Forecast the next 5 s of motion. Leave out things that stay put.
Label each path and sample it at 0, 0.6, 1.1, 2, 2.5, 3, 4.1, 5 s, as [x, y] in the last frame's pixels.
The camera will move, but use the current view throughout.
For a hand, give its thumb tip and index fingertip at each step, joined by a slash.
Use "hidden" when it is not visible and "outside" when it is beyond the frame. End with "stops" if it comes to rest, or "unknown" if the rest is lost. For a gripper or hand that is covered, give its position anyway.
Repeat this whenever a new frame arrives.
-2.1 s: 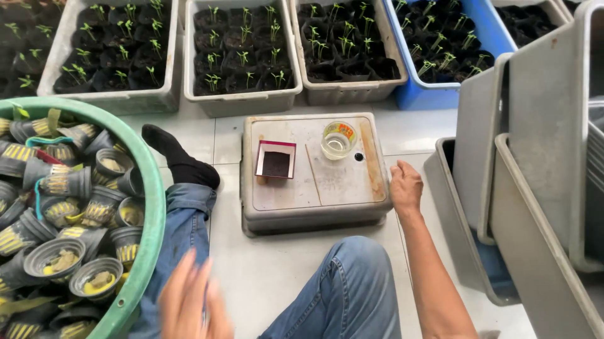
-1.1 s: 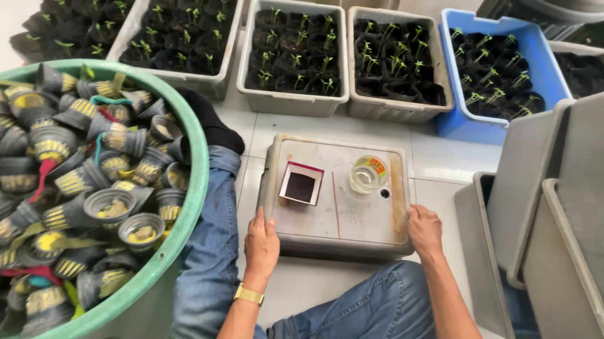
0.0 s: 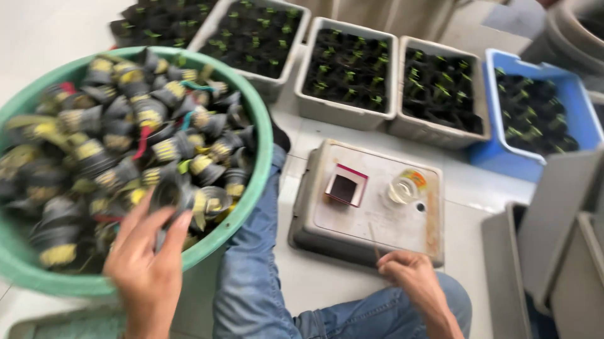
thin wooden stick: [376, 247] [381, 314] [426, 264] hidden hidden hidden [444, 301] [432, 259]
gray net pot with yellow sponge: [172, 196] [342, 286] [341, 266] hidden hidden hidden [360, 293] [363, 261]
left hand: [190, 225]/[179, 216] [339, 306]/[324, 257] [342, 284]/[346, 246] unknown
right hand: [388, 267]/[384, 265] [386, 320]/[375, 316] [444, 290]/[398, 268] unknown

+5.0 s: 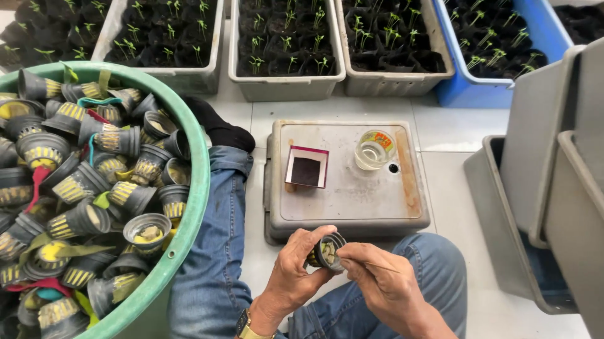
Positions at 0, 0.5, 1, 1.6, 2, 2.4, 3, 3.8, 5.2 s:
thin wooden stick: [370, 265] [359, 259] [350, 253] [356, 252] [361, 251] [366, 250] [352, 255] [337, 256] [374, 230]
gray net pot with yellow sponge: [329, 251] [324, 247] [324, 249] [326, 252] [324, 251] [324, 251] [321, 269] [304, 262] [304, 256]
left hand: [339, 272]/[333, 228] [328, 263]/[324, 223] [329, 263]/[325, 240] [324, 265]/[328, 232] [327, 264]/[322, 230] [323, 264]/[317, 227] [324, 294]/[333, 251] [313, 294]/[319, 239] [273, 249]/[314, 245]
right hand: [345, 262]/[343, 249] [336, 250]/[334, 242] [346, 258]/[342, 248] [339, 263]/[336, 254] [338, 262]/[337, 252] [375, 259]/[374, 250] [345, 271]/[350, 276] [339, 279]/[341, 280] [377, 231]/[366, 230]

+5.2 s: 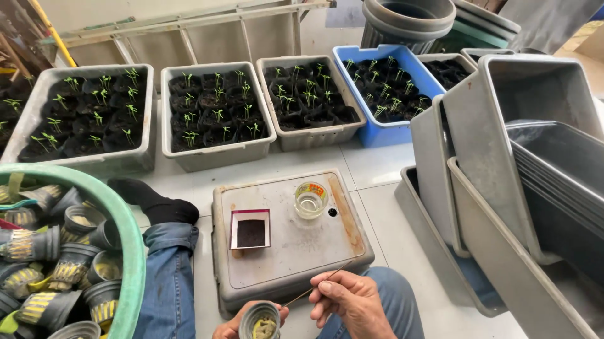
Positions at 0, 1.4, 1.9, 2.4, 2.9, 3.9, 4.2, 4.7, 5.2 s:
thin wooden stick: [323, 282] [328, 186] [344, 177] [314, 185] [278, 224] [275, 223] [274, 223] [293, 217] [298, 215]
gray net pot with yellow sponge: [261, 324] [219, 269] [223, 266] [211, 269] [218, 269] [221, 269] [222, 270] [225, 271] [229, 273]
left hand: [225, 325]/[271, 307] [234, 283]/[213, 259] [235, 281]/[216, 255] [225, 279]/[204, 258] [227, 279]/[209, 259] [231, 280]/[212, 259] [231, 280]/[212, 259] [232, 282]/[214, 259] [237, 285]/[218, 259]
right hand: [325, 283]/[315, 283] [328, 184]/[329, 180] [334, 179]/[336, 173] [301, 187]/[301, 182] [278, 224]/[277, 221] [270, 224]/[273, 221] [270, 224]/[272, 221] [303, 211]/[298, 211] [307, 209]/[301, 210]

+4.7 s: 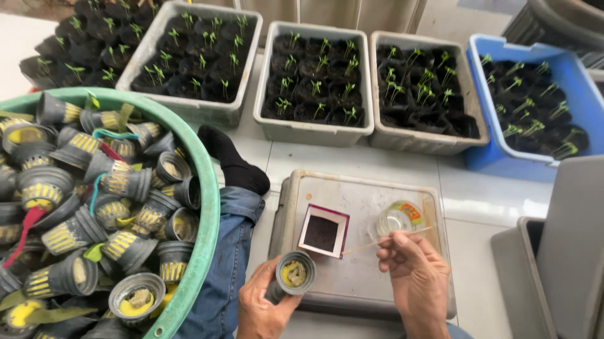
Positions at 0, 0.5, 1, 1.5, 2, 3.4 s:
thin wooden stick: [387, 240] [393, 239] [384, 241] [373, 251] [378, 278] [364, 284]
gray net pot with yellow sponge: [294, 273] [297, 275] [295, 278] [304, 287] [305, 293] [316, 292]
left hand: [299, 288]/[287, 257] [302, 291]/[289, 257] [302, 292]/[288, 261] [307, 301]/[291, 266] [309, 309]/[292, 272] [309, 312]/[313, 275]
right hand: [402, 238]/[395, 236] [407, 237]/[398, 234] [388, 241]/[384, 235] [393, 244]/[383, 244] [385, 276]/[379, 269] [345, 291]/[347, 282]

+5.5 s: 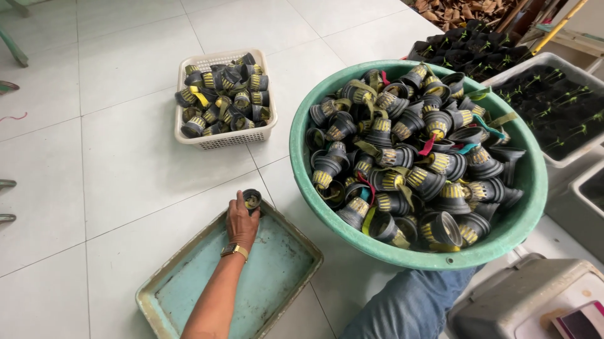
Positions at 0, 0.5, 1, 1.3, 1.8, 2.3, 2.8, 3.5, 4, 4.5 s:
gray net pot with yellow sponge: [251, 200] [252, 214] [252, 214] [252, 214] [252, 214] [252, 214] [252, 214] hidden hidden hidden
gray net pot with yellow sponge: [327, 169] [327, 169] [369, 211] outside outside outside outside outside [496, 317] [484, 314]
left hand: [257, 209]/[237, 190] [306, 195]/[295, 171] [395, 246]/[377, 187] outside outside outside outside outside outside/[527, 302] [501, 338]/[509, 297]

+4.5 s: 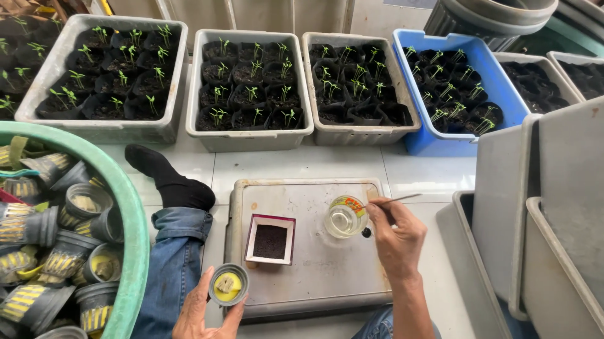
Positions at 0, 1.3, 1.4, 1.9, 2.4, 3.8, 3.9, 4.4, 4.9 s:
thin wooden stick: [387, 202] [305, 236] [306, 236] [305, 236] [306, 237] [338, 326] outside outside outside
gray net pot with yellow sponge: [228, 284] [228, 292] [228, 292] [230, 293] [230, 293] outside outside outside outside
left hand: [241, 299]/[209, 270] [243, 305]/[208, 274] [243, 305]/[208, 275] [244, 306]/[210, 275] [245, 306]/[211, 275] outside/[214, 338] outside outside outside
right hand: [368, 205]/[369, 200] [294, 244]/[296, 242] [294, 244]/[296, 242] [293, 246]/[294, 242] [293, 245]/[294, 241] [363, 317]/[352, 309] outside outside outside

